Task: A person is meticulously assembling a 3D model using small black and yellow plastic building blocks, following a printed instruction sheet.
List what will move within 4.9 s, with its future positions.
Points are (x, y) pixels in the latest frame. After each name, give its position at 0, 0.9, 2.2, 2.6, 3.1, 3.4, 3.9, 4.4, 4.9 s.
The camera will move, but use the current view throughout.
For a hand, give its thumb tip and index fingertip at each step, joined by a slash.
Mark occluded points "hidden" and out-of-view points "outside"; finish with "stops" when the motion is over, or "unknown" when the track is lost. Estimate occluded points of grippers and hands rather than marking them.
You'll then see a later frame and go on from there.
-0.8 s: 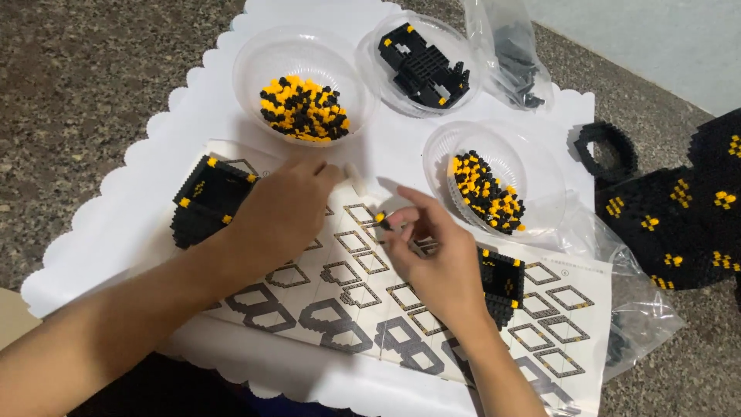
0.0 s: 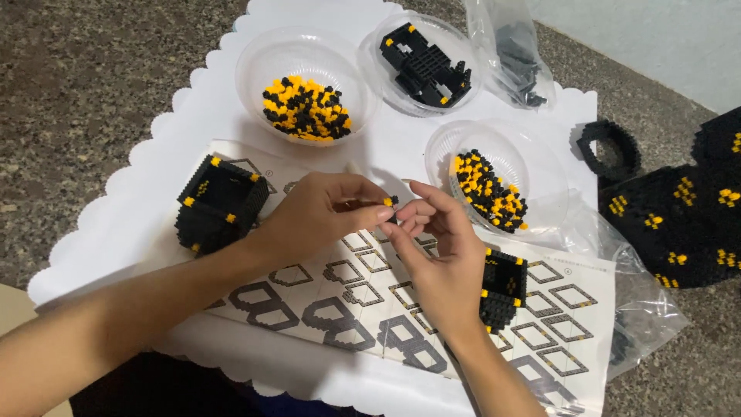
small black and yellow block strip: (391, 211) (377, 192) (379, 197) (362, 187) (367, 191) (377, 202) (379, 202) (374, 198) (367, 194)
left hand: (381, 212)/(391, 204) (369, 178)/(378, 177) (375, 194)/(377, 183) (363, 179)/(369, 169) (365, 182)/(370, 171) (376, 197)/(381, 187) (376, 198)/(381, 185) (371, 190)/(378, 178) (366, 181)/(380, 162)
right hand: (385, 228)/(415, 186) (392, 220)/(413, 183) (382, 226)/(401, 188) (459, 195)/(476, 162) (528, 163)/(529, 142) (515, 171)/(511, 153) (509, 183)/(503, 163) (505, 157)/(491, 151) (410, 206)/(402, 197)

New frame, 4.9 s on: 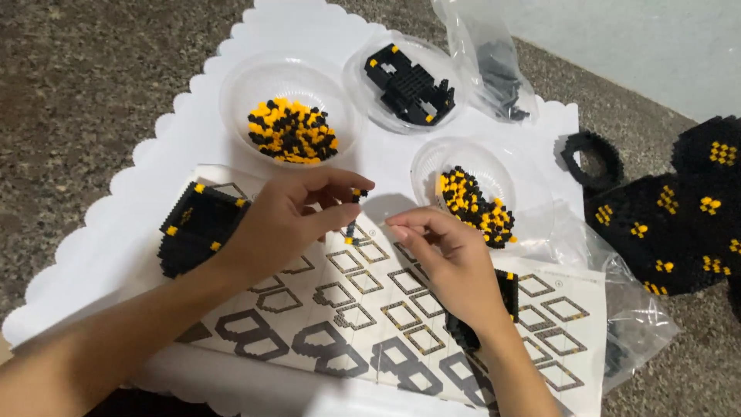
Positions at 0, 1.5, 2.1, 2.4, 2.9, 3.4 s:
small black and yellow block strip: (353, 218) (347, 246) (346, 250) (347, 250) (347, 250) (342, 255)
left hand: (352, 205)/(366, 185) (364, 226)/(376, 219) (364, 230)/(374, 221) (364, 226)/(374, 220) (365, 227)/(376, 218) (363, 230)/(378, 224)
right hand: (398, 228)/(389, 218) (384, 234)/(388, 215) stops

